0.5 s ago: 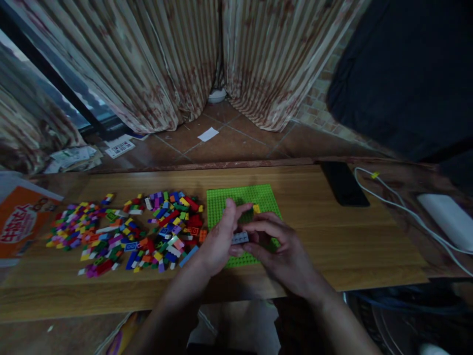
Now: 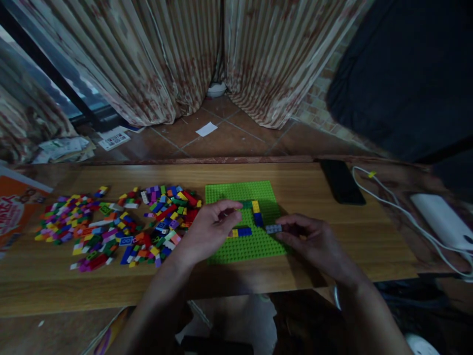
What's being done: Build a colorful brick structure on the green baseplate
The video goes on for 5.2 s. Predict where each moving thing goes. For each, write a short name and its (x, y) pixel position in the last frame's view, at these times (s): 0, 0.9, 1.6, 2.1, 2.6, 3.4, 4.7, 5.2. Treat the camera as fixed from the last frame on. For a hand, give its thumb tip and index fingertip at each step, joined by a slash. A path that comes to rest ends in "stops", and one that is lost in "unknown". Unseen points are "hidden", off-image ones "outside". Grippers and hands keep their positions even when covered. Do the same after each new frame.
gray brick: (273, 229) (258, 230) (257, 230) (257, 230) (258, 234) stops
left hand: (244, 214)/(246, 210) (246, 232)/(258, 219) (251, 230)/(257, 214) (249, 227)/(257, 210) (241, 217)/(244, 199) (181, 185)/(181, 177) (63, 179)/(69, 177) (36, 190)/(36, 186)
right hand: (276, 233)/(274, 226) (265, 234)/(260, 226) (265, 232)/(258, 231) (264, 230)/(256, 230) (275, 221)/(272, 220) (226, 236)/(231, 205) (201, 240)/(194, 231) (190, 235)/(185, 227)

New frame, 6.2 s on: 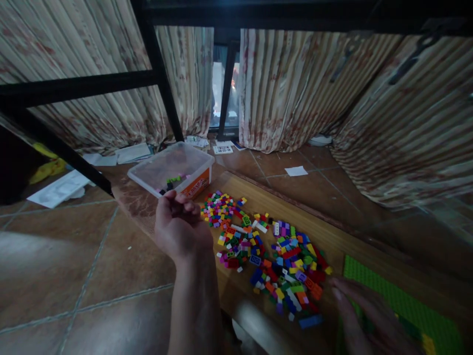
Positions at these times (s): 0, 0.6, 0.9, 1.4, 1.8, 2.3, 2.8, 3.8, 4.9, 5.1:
white brick: (259, 227) (259, 227) (259, 227) (259, 227) (259, 227) (259, 227) (259, 229) (291, 236) (276, 226) hidden
dark red brick: (234, 263) (234, 263) (234, 263) (233, 268) (243, 265) (256, 261) (256, 261) hidden hidden hidden
left hand: (172, 196)/(174, 195) (166, 196)/(169, 194) (161, 193)/(163, 195) (157, 195)/(159, 195) (163, 194)/(163, 194) (166, 193)/(167, 193) (172, 192)/(173, 191) (289, 234)/(290, 241) (280, 231)/(274, 249) (286, 234)/(279, 253)
right hand: (337, 297)/(332, 286) (239, 278)/(230, 264) (259, 277)/(242, 267) (242, 272)/(231, 259) (221, 273)/(212, 265) (269, 253)/(259, 244) (261, 228)/(255, 226) (302, 237)/(296, 239) (278, 245)/(281, 237) (287, 244)/(283, 240)

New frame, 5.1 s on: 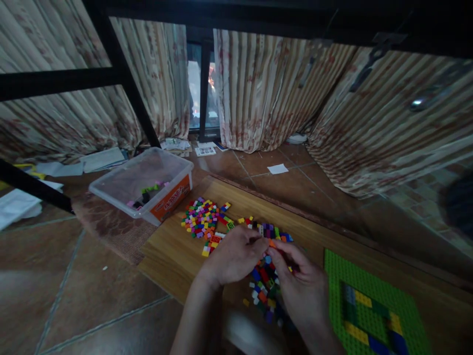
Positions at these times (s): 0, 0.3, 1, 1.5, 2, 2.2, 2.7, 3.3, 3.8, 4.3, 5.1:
white brick: hidden hidden hidden hidden hidden hidden hidden hidden (261, 242) (269, 245) (278, 241)
left hand: (269, 241)/(263, 261) (272, 244)/(263, 262) (269, 227)/(262, 245) (280, 237)/(277, 244) (273, 242)/(278, 249) (271, 241)/(277, 248) (269, 242)/(277, 249) (259, 249)/(268, 257) (261, 237)/(269, 240) (273, 246)/(279, 248) (280, 243)/(285, 243)
right hand: (271, 251)/(266, 246) (276, 256)/(270, 252) (265, 252)/(262, 241) (264, 254)/(264, 239) (268, 251)/(264, 236) (268, 252)/(263, 238) (269, 254)/(263, 245) (268, 264)/(259, 260) (280, 250)/(278, 247) (273, 245)/(270, 239) (276, 247)/(275, 244)

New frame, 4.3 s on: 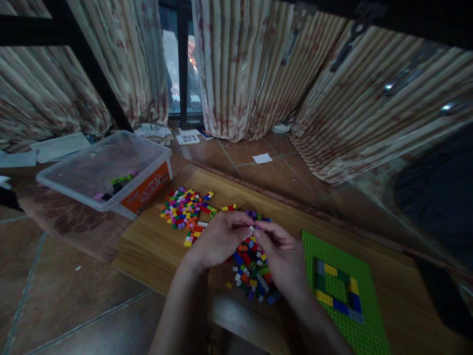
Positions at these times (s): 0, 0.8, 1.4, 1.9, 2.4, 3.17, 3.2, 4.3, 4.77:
white brick: (251, 231) (259, 226) (236, 225) hidden hidden hidden hidden (241, 215) (241, 215)
dark green brick: hidden hidden hidden hidden hidden (260, 233) (259, 233) (342, 272) (359, 276)
left hand: (255, 231)/(261, 233) (261, 228)/(266, 228) (234, 228)/(239, 232) (243, 221)/(244, 222) (259, 222)/(257, 223) (263, 237)/(265, 233) (263, 238)/(264, 233) (342, 266)/(334, 266) (330, 269)/(330, 266)
right hand: (255, 231)/(253, 225) (258, 232)/(257, 229) (282, 250)/(277, 249) (293, 258)/(288, 252) (291, 251)/(284, 248) (288, 245)/(278, 240) (287, 244)/(278, 239) (342, 278)/(335, 267) (369, 286)/(360, 278)

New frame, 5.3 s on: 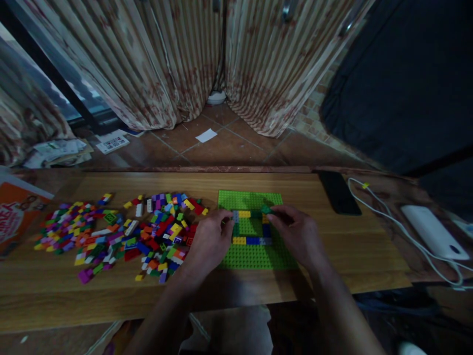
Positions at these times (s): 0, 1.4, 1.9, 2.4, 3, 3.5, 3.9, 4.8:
dark green brick: (266, 210) (288, 196) (266, 206) (242, 220) (236, 229) (264, 212) (261, 213) (198, 230)
left hand: (231, 222)/(236, 220) (243, 241)/(246, 204) (242, 241)/(244, 203) (232, 239)/(236, 207) (231, 239)/(239, 218) (231, 239)/(239, 216) (231, 236)/(238, 215) (87, 191)/(93, 187)
right hand: (270, 215)/(269, 212) (291, 201)/(292, 204) (269, 209)/(270, 206) (244, 225)/(244, 223) (243, 226)/(242, 222) (268, 215)/(266, 210) (264, 217)/(262, 211) (199, 228)/(200, 225)

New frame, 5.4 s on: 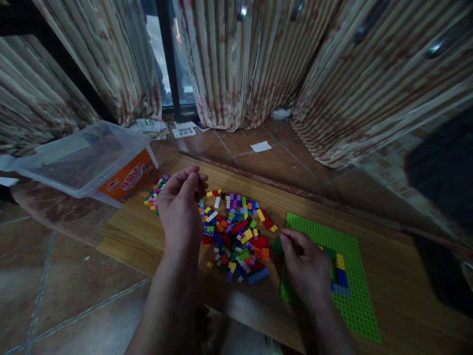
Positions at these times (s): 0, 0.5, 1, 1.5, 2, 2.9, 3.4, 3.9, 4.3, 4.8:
long light blue brick: (258, 276) (258, 276) (256, 276) (251, 274) (287, 261) (312, 248) (312, 250) stops
left hand: (200, 174)/(200, 172) (195, 174)/(196, 173) (199, 174)/(200, 172) (226, 180)/(224, 178) (269, 200)/(270, 194) (303, 258)/(310, 255) stops
right hand: (283, 236)/(280, 233) (269, 236)/(266, 233) (266, 278)/(257, 274) (261, 277)/(253, 275) (299, 272)/(286, 260) (317, 258)/(310, 253) (315, 258)/(311, 248) (318, 262)/(314, 249) (316, 261)/(312, 250) (314, 261)/(311, 248)

